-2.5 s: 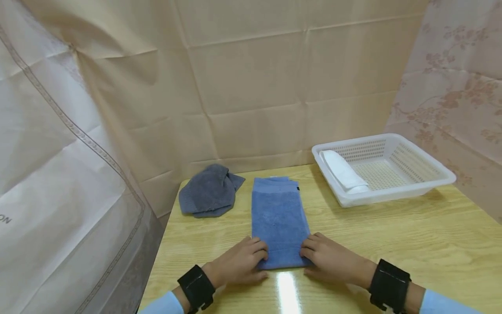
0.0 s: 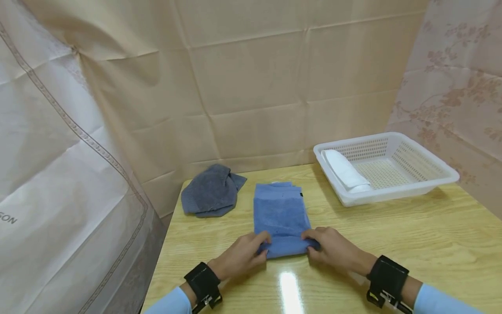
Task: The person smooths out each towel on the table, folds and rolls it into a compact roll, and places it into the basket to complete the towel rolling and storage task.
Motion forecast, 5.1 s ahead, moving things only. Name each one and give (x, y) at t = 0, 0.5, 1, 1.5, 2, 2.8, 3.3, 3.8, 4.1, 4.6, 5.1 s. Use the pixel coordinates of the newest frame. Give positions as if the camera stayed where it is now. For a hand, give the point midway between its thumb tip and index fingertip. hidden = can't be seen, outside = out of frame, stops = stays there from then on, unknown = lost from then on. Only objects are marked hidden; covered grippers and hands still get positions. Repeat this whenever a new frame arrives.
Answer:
left hand: (270, 248) (271, 249) (270, 247) (272, 257) (269, 253) (264, 241) (263, 243) (266, 248) (266, 247) (263, 241) (263, 238)
right hand: (305, 244) (304, 243) (306, 239) (307, 248) (307, 247) (303, 233) (304, 238) (304, 244) (305, 242) (304, 238) (305, 235)

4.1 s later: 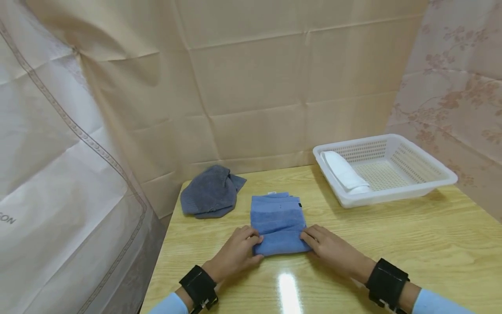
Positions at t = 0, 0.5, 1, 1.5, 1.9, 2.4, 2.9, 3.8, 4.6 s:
light blue towel: (278, 227) (280, 227) (281, 230) (281, 229) (281, 229) (280, 230) (278, 231) (279, 237) (278, 235)
left hand: (265, 248) (263, 242) (263, 239) (264, 235) (264, 239) (265, 246) (264, 242) (256, 246) (263, 237)
right hand: (305, 243) (304, 239) (305, 236) (306, 231) (307, 237) (306, 244) (305, 240) (302, 235) (301, 232)

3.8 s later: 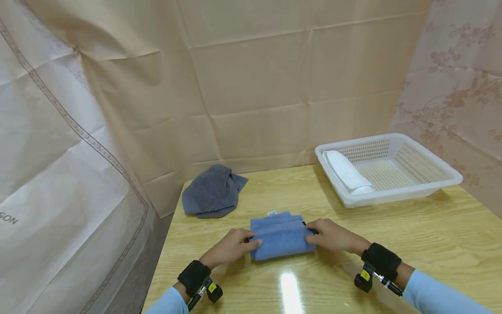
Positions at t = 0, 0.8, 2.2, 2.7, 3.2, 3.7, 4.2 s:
left hand: (257, 246) (264, 237) (264, 238) (263, 231) (265, 232) (268, 237) (266, 246)
right hand: (304, 235) (303, 232) (301, 231) (298, 225) (297, 229) (297, 233) (301, 240)

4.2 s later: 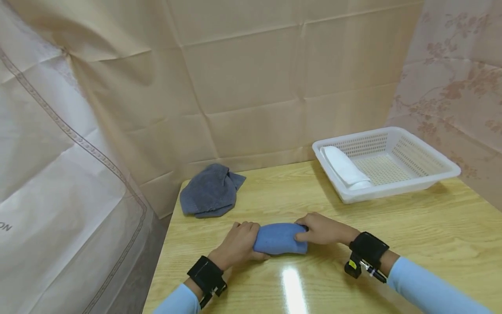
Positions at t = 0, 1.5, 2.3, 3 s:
light blue towel: (280, 239) (271, 233) (273, 232) (297, 173)
left hand: (265, 244) (266, 236) (265, 233) (296, 210)
right hand: (300, 237) (276, 235) (282, 231) (312, 180)

